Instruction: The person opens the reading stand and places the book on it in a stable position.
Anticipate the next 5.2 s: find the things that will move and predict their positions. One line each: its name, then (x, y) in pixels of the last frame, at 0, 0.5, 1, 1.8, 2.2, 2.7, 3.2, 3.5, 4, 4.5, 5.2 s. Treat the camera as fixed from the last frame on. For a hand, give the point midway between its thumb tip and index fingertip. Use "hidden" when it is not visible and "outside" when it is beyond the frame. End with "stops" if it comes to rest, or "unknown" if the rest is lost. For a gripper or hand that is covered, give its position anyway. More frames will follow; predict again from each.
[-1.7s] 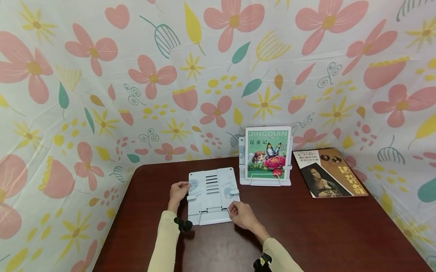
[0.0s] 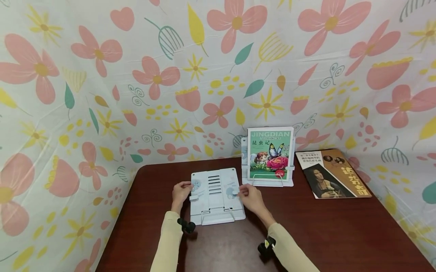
white folding reading stand: (216, 196) (215, 196) (215, 194) (214, 195) (214, 199) (214, 204) (214, 206) (214, 207) (213, 206) (213, 207) (212, 203)
left hand: (199, 184) (199, 183) (196, 179) (189, 173) (188, 181) (186, 193) (187, 199) (189, 199) (189, 186) (201, 175) (208, 170)
right hand: (245, 193) (245, 184) (246, 178) (247, 168) (248, 174) (251, 184) (252, 192) (252, 194) (246, 206) (230, 216) (244, 214)

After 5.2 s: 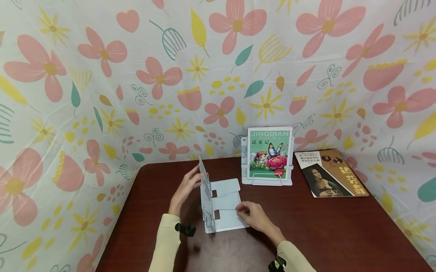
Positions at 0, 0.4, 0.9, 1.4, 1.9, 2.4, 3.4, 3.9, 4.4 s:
left hand: (208, 168) (210, 167) (210, 167) (212, 167) (224, 165) (234, 166) (230, 163) (226, 167) (216, 169)
right hand: (243, 212) (241, 216) (244, 210) (244, 209) (244, 209) (245, 209) (234, 218) (232, 219) (236, 217)

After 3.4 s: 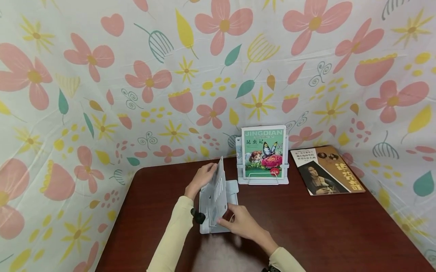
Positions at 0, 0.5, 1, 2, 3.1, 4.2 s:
white folding reading stand: (215, 199) (215, 199) (213, 200) (208, 192) (206, 185) (204, 187)
left hand: (224, 164) (221, 168) (211, 171) (191, 182) (189, 185) (306, 196)
right hand: (228, 220) (227, 221) (231, 218) (241, 190) (243, 180) (350, 182)

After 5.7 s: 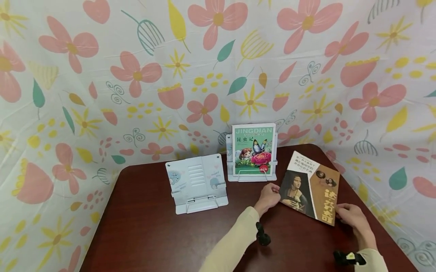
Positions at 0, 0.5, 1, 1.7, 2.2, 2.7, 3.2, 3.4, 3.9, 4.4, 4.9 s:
brown and white book with portrait cover: (309, 187) (308, 178) (277, 161) (233, 153) (209, 152) (196, 157) (194, 165) (193, 169) (194, 174) stops
left hand: (286, 194) (279, 184) (253, 166) (215, 163) (194, 165) (181, 168) (179, 177) (179, 181) (180, 186) (180, 187) (179, 192)
right hand: (343, 206) (332, 199) (305, 181) (266, 166) (243, 162) (230, 163) (227, 171) (226, 174) (227, 178) (227, 178) (232, 179)

